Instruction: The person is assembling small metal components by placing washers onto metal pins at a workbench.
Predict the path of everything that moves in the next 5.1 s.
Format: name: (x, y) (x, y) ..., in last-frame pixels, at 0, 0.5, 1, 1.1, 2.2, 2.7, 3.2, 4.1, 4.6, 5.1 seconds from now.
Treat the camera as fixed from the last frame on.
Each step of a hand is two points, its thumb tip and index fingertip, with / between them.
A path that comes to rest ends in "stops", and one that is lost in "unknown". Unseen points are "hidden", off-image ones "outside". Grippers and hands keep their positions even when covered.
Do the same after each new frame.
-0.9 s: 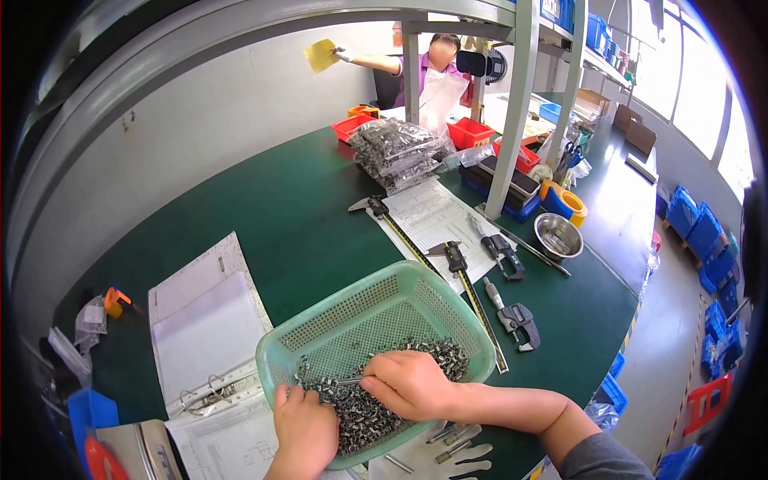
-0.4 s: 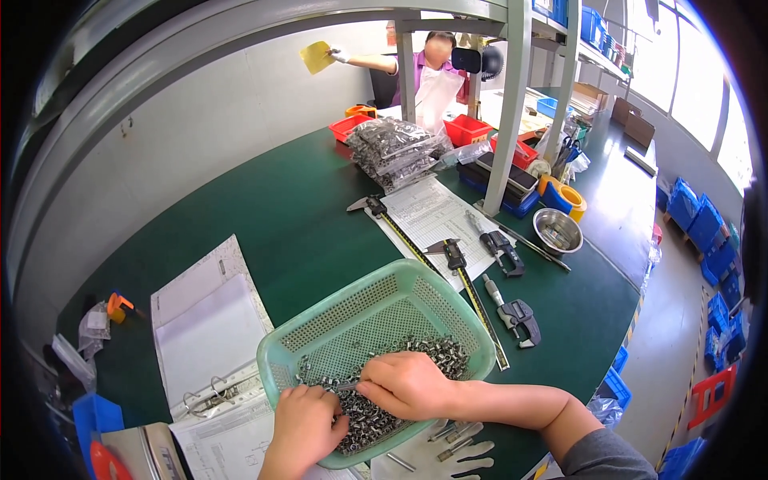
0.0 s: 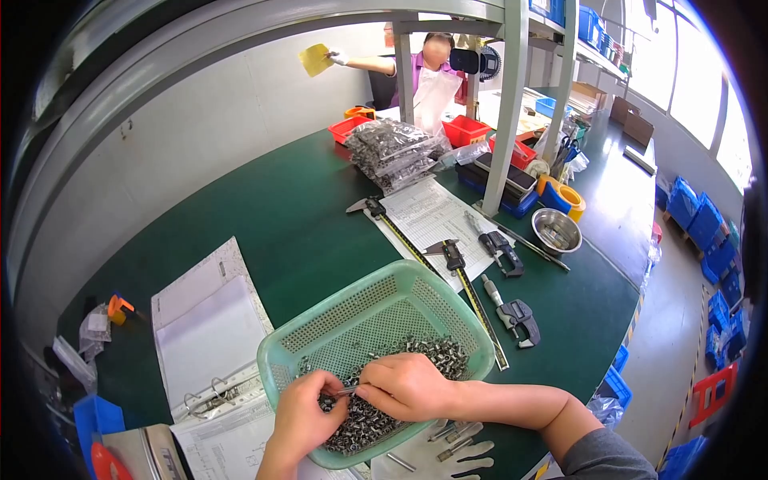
small metal washer: (332, 395) (336, 382) (335, 381) (335, 383) (343, 385) (347, 388) hidden hidden hidden hidden
left hand: (346, 401)/(340, 395) (335, 385)/(333, 377) (337, 390)/(334, 373) (338, 390)/(335, 373) (342, 388)/(333, 386) (339, 384)/(333, 381) (334, 416)/(332, 398) (319, 395)/(319, 381) (337, 411)/(336, 403) (340, 394)/(328, 387)

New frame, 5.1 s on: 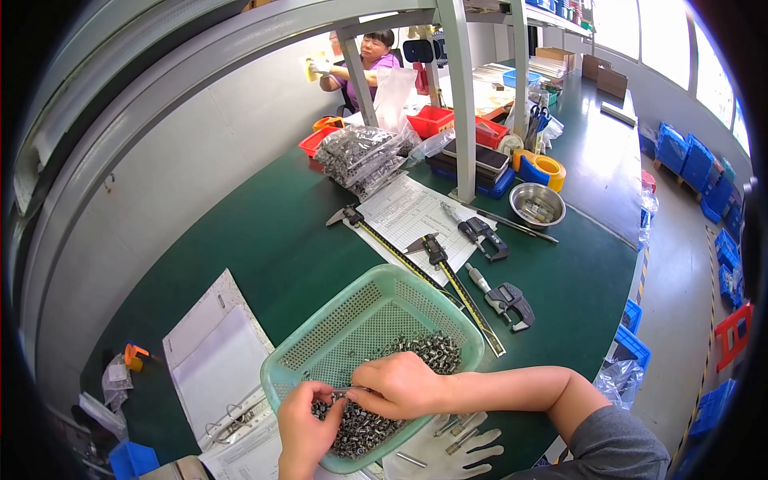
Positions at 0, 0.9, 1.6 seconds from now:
left hand: (343, 401)/(331, 397) (338, 409)/(329, 398) (321, 397)/(321, 388)

